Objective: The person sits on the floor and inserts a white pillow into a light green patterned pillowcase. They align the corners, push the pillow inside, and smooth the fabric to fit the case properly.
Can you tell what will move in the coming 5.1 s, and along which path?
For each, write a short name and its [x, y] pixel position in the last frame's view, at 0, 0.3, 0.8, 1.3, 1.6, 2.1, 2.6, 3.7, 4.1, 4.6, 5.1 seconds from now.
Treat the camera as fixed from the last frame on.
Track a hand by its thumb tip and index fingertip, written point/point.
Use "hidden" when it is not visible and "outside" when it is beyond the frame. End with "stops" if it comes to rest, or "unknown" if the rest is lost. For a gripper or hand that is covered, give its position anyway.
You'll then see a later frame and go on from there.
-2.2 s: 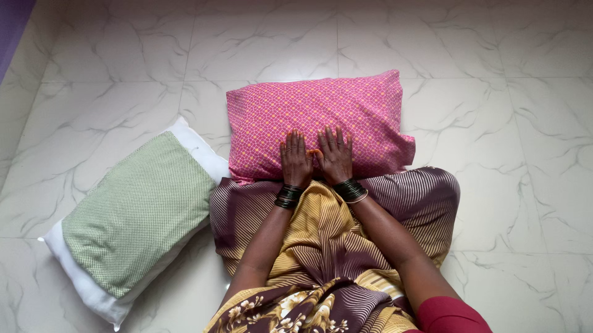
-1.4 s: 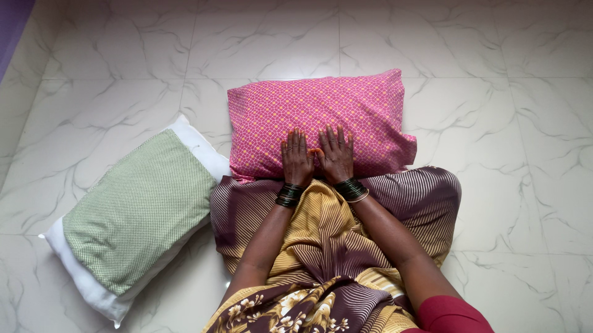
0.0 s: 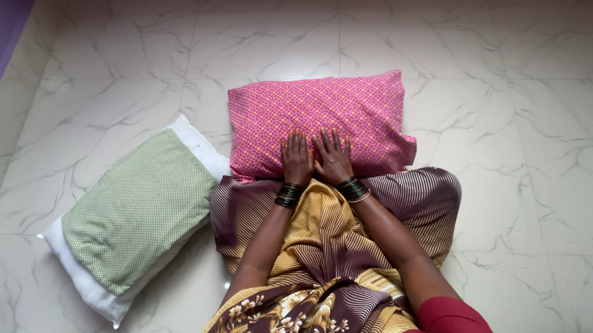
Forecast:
pink patterned pillow: [318, 124] [318, 124] [318, 124] [318, 124] [317, 125] [321, 129] [320, 131] [324, 106] [319, 102] [320, 105] [320, 109]
left hand: [312, 151]/[301, 133] [309, 150]/[302, 133] [309, 151]/[302, 134] [309, 150]/[302, 134] [307, 151]/[305, 139] [287, 130]/[275, 113] [287, 133]/[275, 117] [223, 136]/[221, 127] [238, 127]/[238, 125] [260, 135]/[237, 134] [257, 135]/[240, 133]
right hand: [314, 161]/[314, 135] [308, 175]/[309, 139] [312, 174]/[309, 140] [312, 174]/[311, 142] [317, 155]/[315, 153] [296, 145]/[299, 128] [360, 105]/[374, 94] [437, 98]/[444, 86] [389, 100]/[392, 95] [324, 126]/[329, 108] [407, 113]/[408, 112]

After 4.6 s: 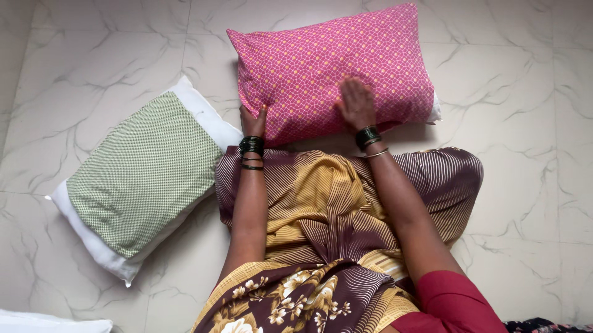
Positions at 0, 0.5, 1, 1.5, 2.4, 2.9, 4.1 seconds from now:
pink patterned pillow: [333, 76] [332, 80] [337, 83] [336, 87] [336, 86] [348, 80] [536, 146]
left hand: [266, 105]/[241, 103] [262, 107]/[245, 103] [322, 88]/[316, 69] [324, 90]/[322, 72] [254, 103]/[245, 109] [258, 104]/[257, 107] [198, 124]/[191, 127]
right hand: [335, 100]/[343, 79] [429, 89]/[429, 88] [334, 91]/[336, 75] [395, 61]/[402, 49] [380, 69]/[395, 53] [328, 102]/[311, 85] [525, 170]/[549, 155]

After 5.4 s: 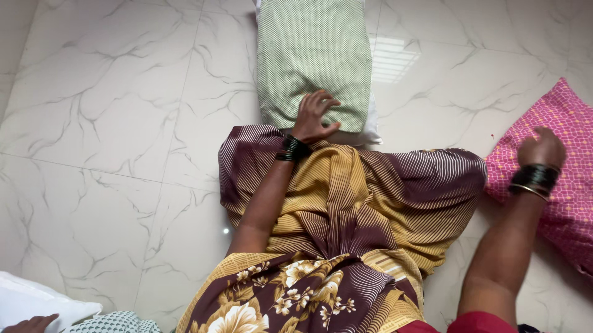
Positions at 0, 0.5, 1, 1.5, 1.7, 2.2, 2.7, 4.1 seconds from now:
light green patterned pillowcase: [313, 60] [314, 64] [317, 63] [315, 64] [314, 65] [294, 70] [298, 78] [276, 86]
white pillow: [369, 120] [367, 134] [310, 137] [302, 136] [302, 136] [335, 138] [333, 140] [550, 124]
left hand: [338, 122]/[336, 105] [357, 122]/[348, 115] [356, 126]/[351, 115] [355, 126]/[347, 123] [350, 123]/[346, 120] [208, 117]/[213, 108] [269, 106]/[263, 100] [294, 122]/[298, 107]
right hand: [527, 138]/[534, 128] [372, 118]/[370, 114] [368, 117]/[369, 108] [358, 117]/[359, 116] [357, 119]/[357, 118] [378, 110]/[378, 109] [377, 111]/[376, 110] [513, 227]/[492, 211]

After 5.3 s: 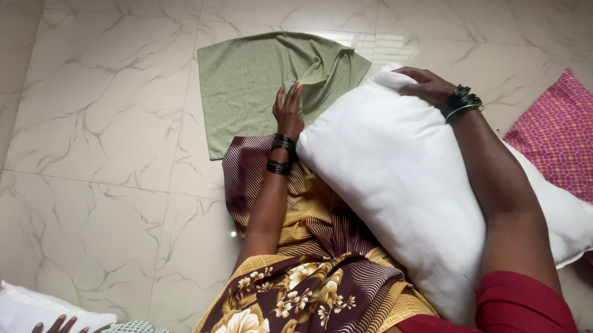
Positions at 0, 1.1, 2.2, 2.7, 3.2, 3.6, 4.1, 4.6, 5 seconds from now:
light green patterned pillowcase: [273, 85] [330, 76] [320, 89] [306, 102] [300, 91] [296, 89] [333, 91] [378, 80] [381, 75]
white pillow: [426, 190] [421, 189] [427, 191] [419, 199] [413, 181] [414, 180] [418, 194] [415, 186] [424, 182]
left hand: [291, 113]/[303, 86] [289, 137]/[296, 129] [313, 147]/[304, 130] [320, 163]/[320, 139] [335, 96]/[331, 77] [354, 57]/[356, 56] [424, 83]/[423, 85] [334, 98]/[328, 86] [329, 128]/[322, 118]
right hand: [397, 96]/[389, 80] [397, 71]/[397, 38] [323, 149]/[323, 132] [355, 85]/[357, 82] [376, 87]/[388, 76] [373, 85]/[371, 72] [383, 82]/[384, 80] [409, 63]/[416, 53] [408, 67]/[417, 51]

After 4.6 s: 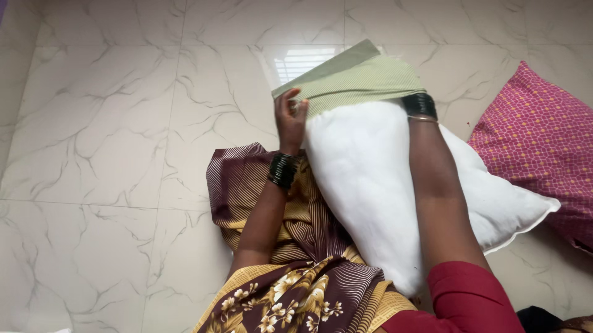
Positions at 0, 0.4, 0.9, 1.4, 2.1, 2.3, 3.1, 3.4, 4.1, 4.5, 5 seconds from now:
light green patterned pillowcase: [352, 81] [357, 75] [352, 74] [338, 116] [333, 106] [331, 106] [330, 84] [333, 85] [307, 109] stops
white pillow: [398, 185] [407, 180] [413, 175] [439, 177] [430, 186] [425, 188] [362, 172] [366, 178] [357, 210] [357, 210] [351, 197]
left hand: [310, 103]/[303, 91] [310, 132]/[302, 122] [316, 137]/[322, 135] [375, 208]/[363, 210] [348, 206]/[335, 195] [345, 204]/[326, 171] [300, 198]/[307, 190] [330, 109]/[326, 96] [341, 170]/[337, 166] [299, 179]/[294, 159] [277, 167]/[277, 167]
right hand: [384, 61]/[391, 51] [383, 66]/[391, 49] [333, 180]/[317, 150] [334, 139]/[324, 121] [483, 154]/[483, 140] [494, 178]/[488, 150] [323, 220]/[304, 217] [317, 231]/[303, 226] [316, 166]/[319, 151] [313, 164]/[315, 156] [367, 240]/[357, 190]

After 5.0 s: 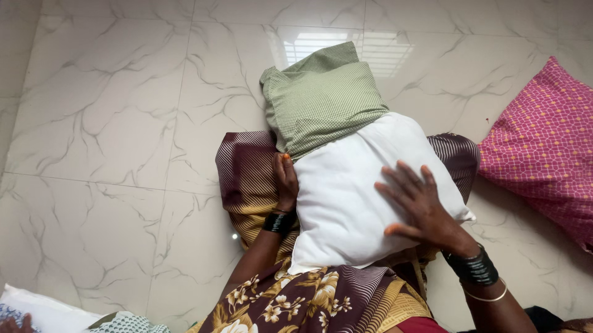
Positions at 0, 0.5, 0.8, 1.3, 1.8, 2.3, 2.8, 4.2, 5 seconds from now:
light green patterned pillowcase: [322, 100] [329, 91] [329, 83] [311, 98] [320, 78] [305, 72] [311, 77] [283, 86] [265, 91]
white pillow: [366, 190] [376, 170] [378, 161] [393, 152] [373, 144] [348, 155] [336, 162] [369, 131] [345, 129]
left hand: [292, 156]/[292, 156] [296, 130]/[292, 136] [286, 126]/[291, 124] [330, 136]/[320, 136] [323, 139]/[316, 131] [343, 97]/[330, 81] [379, 105]/[375, 97] [306, 163]/[310, 165] [318, 122]/[309, 119]
right hand: [383, 233]/[375, 184] [366, 204]/[376, 182] [378, 193]/[395, 177] [397, 179]/[422, 159] [351, 162]/[353, 145] [317, 213]/[301, 187] [382, 166]/[392, 145] [300, 163]/[304, 143] [381, 96]/[380, 105]

